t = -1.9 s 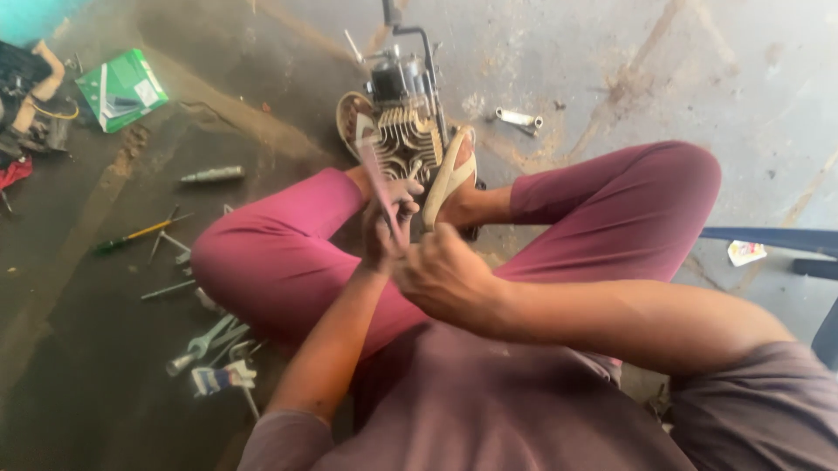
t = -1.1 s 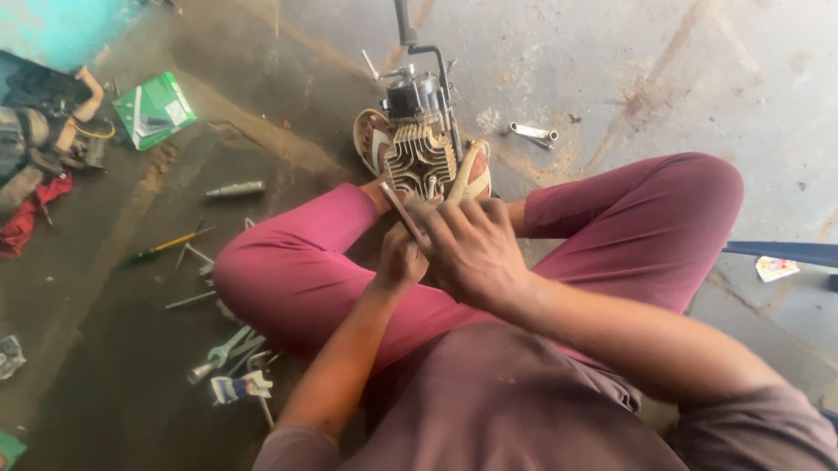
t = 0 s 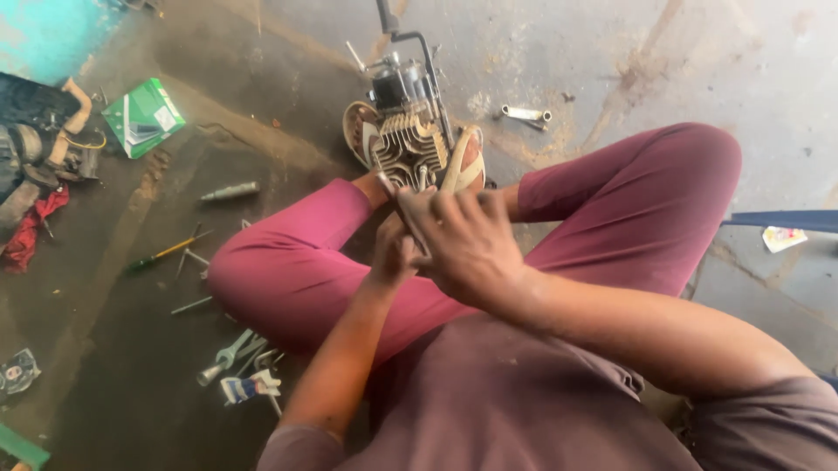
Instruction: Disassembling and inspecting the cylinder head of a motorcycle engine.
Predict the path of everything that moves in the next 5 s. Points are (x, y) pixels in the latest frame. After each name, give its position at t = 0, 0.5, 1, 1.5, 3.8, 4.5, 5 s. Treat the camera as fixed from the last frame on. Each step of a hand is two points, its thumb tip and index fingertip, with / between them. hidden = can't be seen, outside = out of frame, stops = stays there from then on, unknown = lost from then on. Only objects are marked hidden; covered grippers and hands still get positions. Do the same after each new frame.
pink T-handle socket wrench: (410, 222) (414, 222) (403, 213) (405, 212) (405, 205) (392, 224) (401, 220)
right hand: (411, 255)/(397, 209) (418, 255)/(408, 232) (420, 266)/(410, 255) (409, 274)/(400, 261) (415, 249)/(399, 234) (408, 226)/(392, 205) (417, 243)/(386, 227)

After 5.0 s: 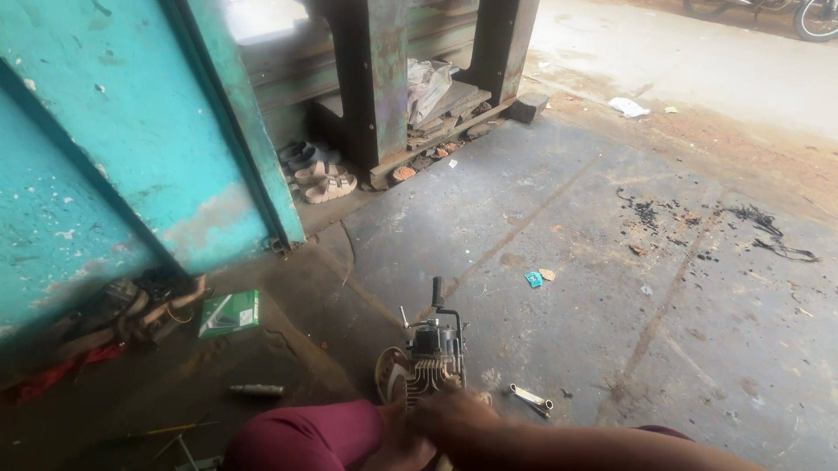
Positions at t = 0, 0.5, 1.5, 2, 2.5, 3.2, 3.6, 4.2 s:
pink T-handle socket wrench: (426, 429) (439, 437) (398, 430) (408, 414) (406, 418) (399, 398) (408, 396) (397, 391)
left hand: (440, 424)/(437, 409) (447, 421)/(454, 410) (427, 431)/(421, 399) (423, 423)/(425, 402) (432, 396)/(440, 391) (435, 381)/(440, 368) (444, 385)/(453, 377) (427, 390)/(442, 393)
right hand: (440, 444)/(418, 420) (436, 413)/(450, 389) (408, 392)/(403, 369) (414, 381)/(405, 371) outside/(400, 461) (466, 416)/(459, 422) (483, 417)/(472, 430) (488, 419)/(475, 432)

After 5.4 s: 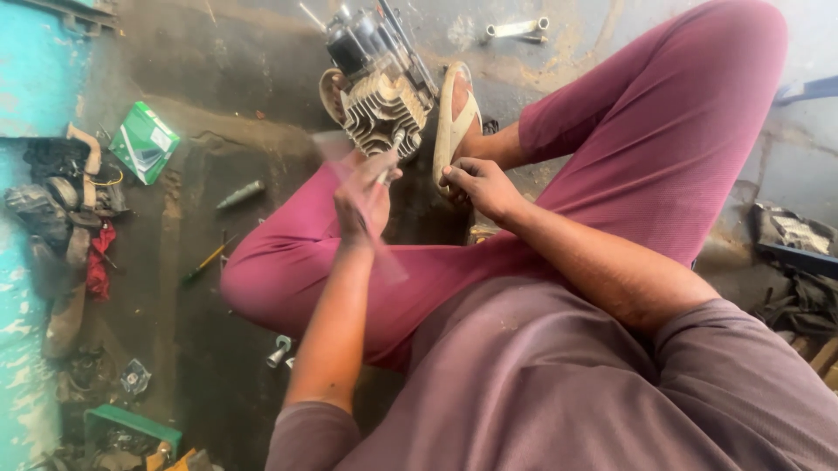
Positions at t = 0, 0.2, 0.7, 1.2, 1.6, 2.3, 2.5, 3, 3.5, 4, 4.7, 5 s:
pink T-handle socket wrench: (367, 199) (368, 190) (312, 234) (280, 272) (283, 288) (284, 279) (298, 268) (347, 247) (326, 239) (323, 256) (326, 248) (320, 240)
left hand: (398, 170)/(403, 160) (401, 158)/(375, 153) (356, 185)/(360, 187) (300, 227)/(313, 225) (291, 236)/(313, 230) (293, 229)/(313, 222) (315, 217)/(317, 214) (367, 203)/(359, 198) (281, 244)/(225, 228) (300, 257)/(299, 267) (319, 253)/(310, 214) (333, 223)/(329, 210)
right hand: (446, 167)/(444, 183) (445, 168)/(444, 183) (437, 159)/(437, 174) (424, 153)/(426, 145) (443, 160)/(449, 157) (446, 166)/(451, 161) (444, 166)/(448, 162) (406, 171)/(411, 166) (361, 266)/(300, 229) (356, 274)/(318, 255) (383, 185)/(365, 168) (398, 187)/(391, 173)

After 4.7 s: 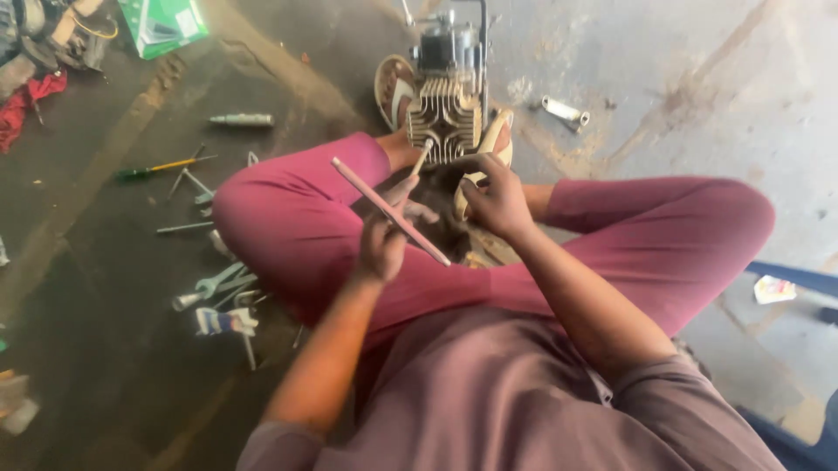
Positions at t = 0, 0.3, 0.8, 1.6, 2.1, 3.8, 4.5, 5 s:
pink T-handle socket wrench: (397, 205) (391, 194) (404, 179) (402, 195) (411, 181) (389, 150) (397, 144) (402, 175)
left hand: (390, 206)/(396, 166) (411, 185)/(419, 172) (417, 173)/(405, 163) (415, 183)/(419, 179) (414, 197)/(420, 183) unknown
right hand: (464, 177)/(459, 153) (465, 186)/(461, 170) (453, 200)/(448, 188) (427, 241)/(437, 231) (452, 188)/(459, 177) (399, 154)/(409, 113) (402, 151)/(402, 115) (410, 163)/(415, 155)

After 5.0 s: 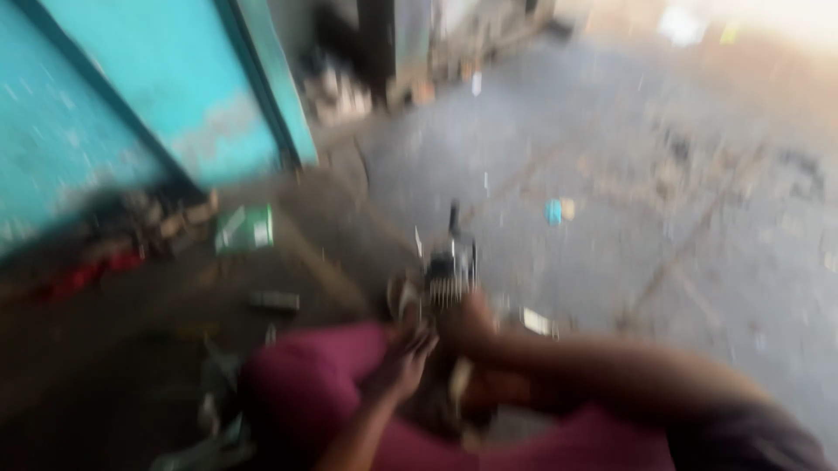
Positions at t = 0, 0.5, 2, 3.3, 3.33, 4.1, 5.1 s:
pink T-handle socket wrench: (432, 330) (437, 328) (350, 314) (417, 322) (421, 323) (418, 313) (435, 335)
left hand: (430, 337)/(432, 336) (443, 333)/(445, 331) (354, 310)/(355, 309) (393, 315)/(408, 298) (392, 307)/(409, 291) (432, 363)/(430, 304) (419, 305)/(413, 300)
right hand: (440, 322)/(445, 316) (476, 308)/(478, 285) (526, 372)/(516, 365) (402, 324)/(413, 281) (405, 323)/(415, 279) (414, 312)/(429, 287) (409, 348)/(409, 310)

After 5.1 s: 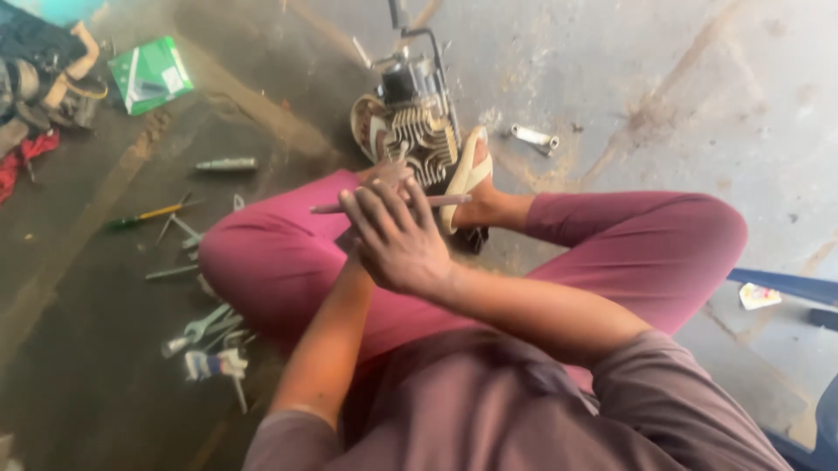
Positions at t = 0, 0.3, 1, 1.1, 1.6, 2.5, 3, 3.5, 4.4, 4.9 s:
pink T-handle socket wrench: (390, 201) (372, 177) (386, 187) (389, 182) (383, 189) (388, 176) (390, 180) (398, 187) (396, 187) (391, 194)
left hand: (365, 167)/(356, 163) (382, 166)/(372, 155) (402, 165)/(408, 167) (411, 164)/(412, 161) (415, 166)/(409, 160) (397, 167)/(401, 158) (406, 166)/(402, 157) (411, 177)/(414, 169) (414, 160)/(420, 142) (406, 179)/(429, 152)
right hand: (358, 233)/(341, 189) (371, 257)/(362, 233) (409, 242)/(427, 248) (413, 244)/(425, 246) (436, 229)/(426, 213) (397, 243)/(402, 234) (442, 224)/(413, 187) (418, 137)/(400, 125) (394, 186)/(405, 169) (394, 200)/(397, 175)

